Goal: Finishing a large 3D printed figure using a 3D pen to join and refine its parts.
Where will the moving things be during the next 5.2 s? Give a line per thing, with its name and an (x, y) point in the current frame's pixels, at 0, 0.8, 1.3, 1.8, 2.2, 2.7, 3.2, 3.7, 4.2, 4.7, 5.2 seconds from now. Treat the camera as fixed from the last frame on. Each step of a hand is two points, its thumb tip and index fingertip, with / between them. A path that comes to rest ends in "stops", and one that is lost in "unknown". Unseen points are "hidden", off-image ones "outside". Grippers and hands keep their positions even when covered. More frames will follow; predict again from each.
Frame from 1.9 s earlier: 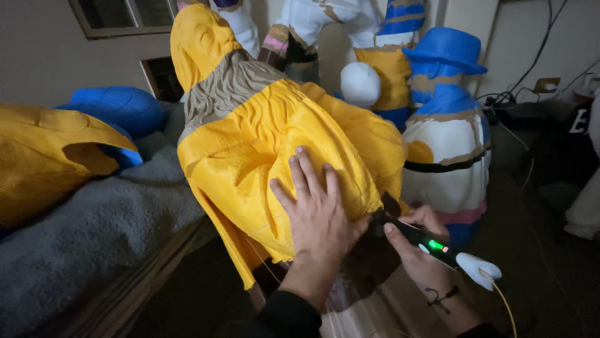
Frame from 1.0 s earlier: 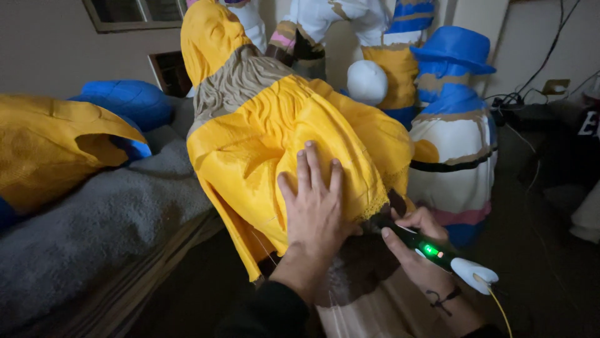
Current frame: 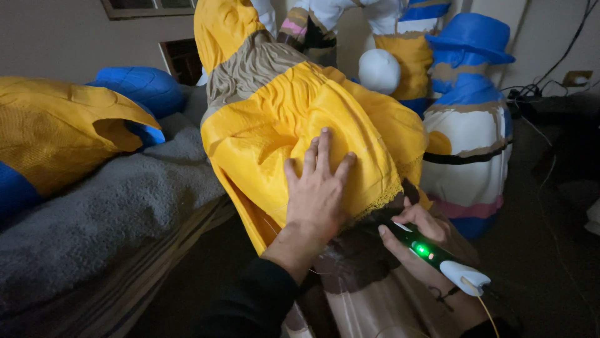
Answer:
black and white 3D pen: (424, 253) (413, 259) (406, 262) (409, 261) (405, 263) (403, 265) (406, 265) (412, 259) (421, 256) (432, 251) (434, 251)
left hand: (341, 216)/(351, 154) (339, 216)/(350, 154) (338, 241)/(340, 157) (338, 242)/(339, 159) (338, 240)/(340, 159) (339, 238)/(340, 159) (340, 239)/(341, 160) (346, 238)/(340, 159) (346, 237)/(338, 159) (352, 229)/(338, 159) (356, 230)/(339, 159)
right hand: (384, 225)/(402, 223) (376, 234)/(391, 231) (370, 238)/(384, 233) (371, 238)/(386, 233) (366, 241)/(380, 237) (361, 245)/(377, 240) (364, 244)/(378, 239) (371, 237)/(385, 233) (378, 233)/(393, 230) (387, 225)/(403, 225) (390, 223)/(407, 225)

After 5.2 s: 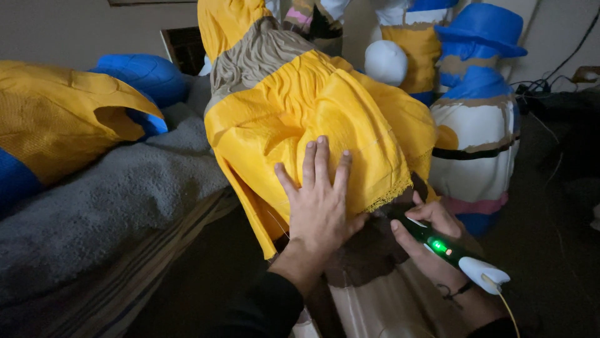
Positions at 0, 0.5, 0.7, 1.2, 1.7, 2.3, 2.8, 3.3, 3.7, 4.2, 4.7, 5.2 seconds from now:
black and white 3D pen: (441, 248) (431, 254) (424, 255) (437, 249) (450, 244) (438, 247) (421, 254) (414, 258) (429, 249) (445, 240) (455, 231) (445, 240)
right hand: (396, 218)/(413, 221) (387, 227)/(403, 225) (381, 231)/(398, 226) (392, 222)/(410, 222) (402, 214)/(421, 212) (394, 216)/(412, 217) (381, 225)/(397, 222) (374, 233)/(388, 228) (389, 220)/(404, 220) (402, 210)/(421, 208) (412, 202)/(431, 201) (402, 210)/(421, 207)

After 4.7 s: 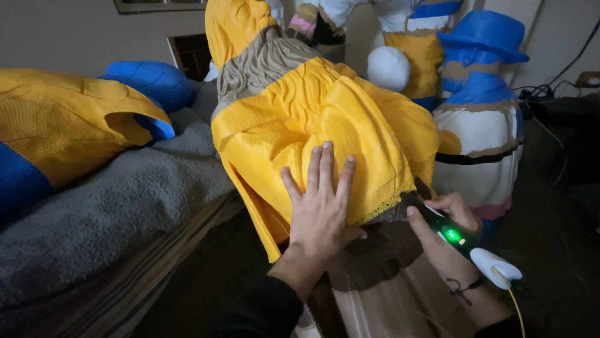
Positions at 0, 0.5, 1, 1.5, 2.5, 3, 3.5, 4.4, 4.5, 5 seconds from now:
black and white 3D pen: (455, 237) (444, 245) (433, 251) (415, 258) (408, 265) (412, 267) (413, 265) (444, 246) (446, 246) (435, 251)
left hand: (361, 240)/(349, 157) (361, 241)/(349, 157) (357, 246)/(351, 158) (353, 243)/(351, 157) (355, 241)/(352, 159) (352, 238)/(351, 158) (356, 239)/(352, 159) (367, 206)/(338, 148) (374, 222)/(333, 142) (373, 217)/(339, 136)
right hand: (411, 207)/(431, 207) (402, 216)/(421, 212) (393, 220)/(411, 221) (376, 233)/(393, 226) (371, 239)/(386, 236) (372, 240)/(388, 236) (373, 239)/(389, 234) (399, 221)/(419, 217) (400, 222)/(417, 221) (393, 224)/(412, 222)

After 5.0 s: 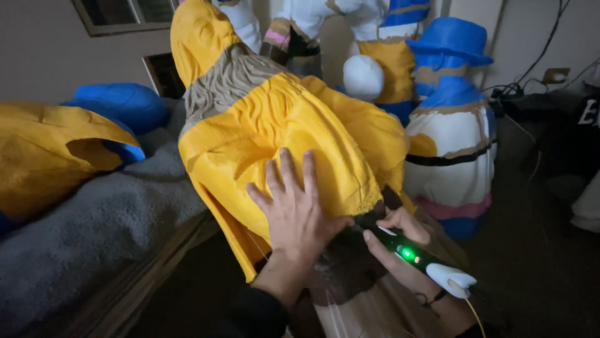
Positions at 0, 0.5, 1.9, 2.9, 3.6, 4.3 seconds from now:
black and white 3D pen: (410, 254) (418, 243) (392, 262) (398, 256) (388, 265) (388, 265)
left hand: (347, 226)/(307, 149) (347, 214)/(305, 146) (354, 200)/(351, 138) stops
right hand: (368, 231)/(386, 227) (374, 219)/(394, 217) (360, 228)/(375, 225) (365, 226)/(380, 223) (357, 232)/(372, 230) (357, 233)/(374, 230)

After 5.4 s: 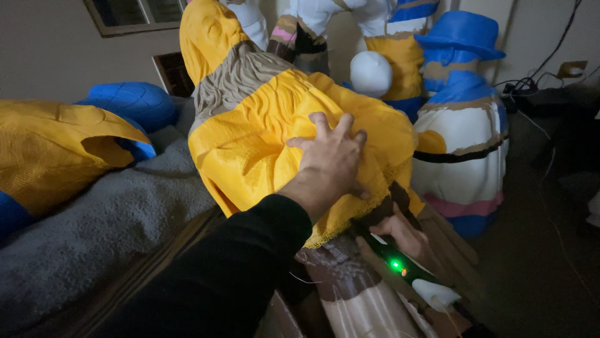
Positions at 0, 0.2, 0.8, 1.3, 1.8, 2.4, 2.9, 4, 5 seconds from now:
black and white 3D pen: (398, 267) (398, 269) (393, 277) (415, 254) (435, 232) (436, 242) (430, 250) (398, 270) (418, 267)
left hand: (363, 197)/(363, 135) (365, 203)/(363, 133) (351, 216)/(362, 144) (341, 221)/(359, 143) (348, 230)/(335, 134) (327, 237)/(324, 151) (327, 238)/(324, 151) (331, 236)/(324, 153) (330, 233)/(326, 156)
right hand: (361, 240)/(379, 239) (359, 240)/(377, 238) (360, 242)/(376, 237) (374, 225)/(392, 226) (391, 207)/(411, 207) (391, 216)/(409, 215) (384, 224)/(405, 221) (361, 243)/(377, 240) (377, 236)/(395, 234)

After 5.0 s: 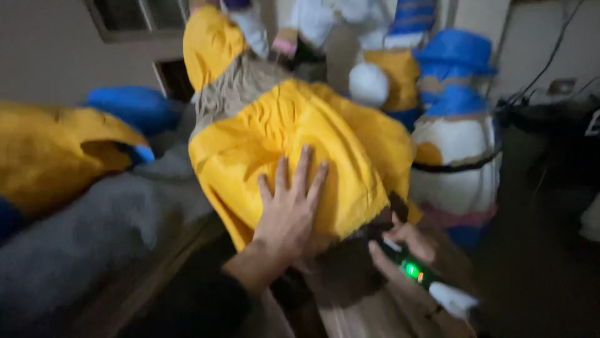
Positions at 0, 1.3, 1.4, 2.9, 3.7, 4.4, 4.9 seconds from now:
black and white 3D pen: (414, 272) (438, 254) (440, 254) (397, 285) (385, 291) (390, 291) (395, 290)
left hand: (327, 238)/(323, 162) (330, 249)/(326, 161) (329, 248)/(326, 161) (327, 253)/(327, 161) (315, 236)/(333, 166) (323, 253)/(336, 165) (322, 259)/(336, 167)
right hand: (374, 241)/(391, 240) (396, 225)/(414, 225) (397, 224)/(415, 223) (359, 254)/(374, 251) (347, 262)/(362, 259) (351, 259)/(365, 258) (357, 257)/(372, 254)

